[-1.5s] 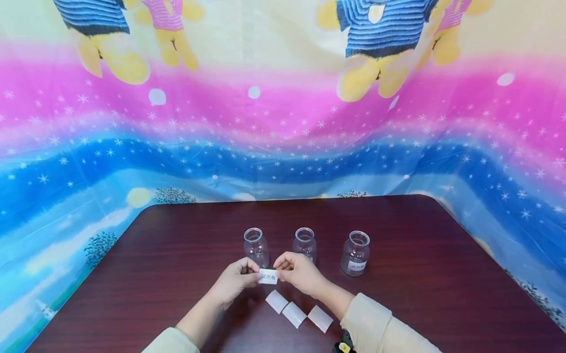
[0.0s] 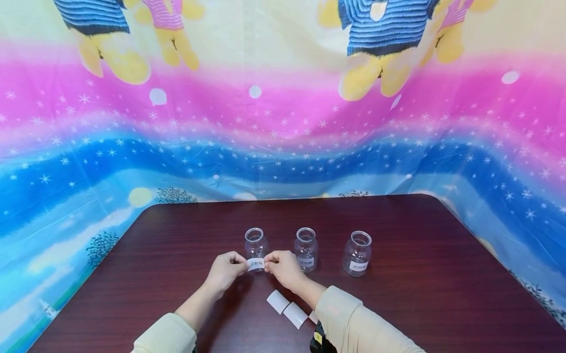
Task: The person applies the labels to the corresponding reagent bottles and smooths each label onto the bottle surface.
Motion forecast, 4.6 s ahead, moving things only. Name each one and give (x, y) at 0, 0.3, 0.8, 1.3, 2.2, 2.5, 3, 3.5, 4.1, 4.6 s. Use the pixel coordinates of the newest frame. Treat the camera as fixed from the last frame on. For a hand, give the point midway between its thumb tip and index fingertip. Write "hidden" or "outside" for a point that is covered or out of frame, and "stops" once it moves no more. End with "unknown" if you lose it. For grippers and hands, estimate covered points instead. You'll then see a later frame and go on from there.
left hand: (250, 267) (250, 265) (250, 264) (251, 262) (251, 261) (250, 260) (253, 254) stops
right hand: (267, 265) (267, 264) (267, 263) (267, 263) (266, 260) (266, 254) (262, 246) stops

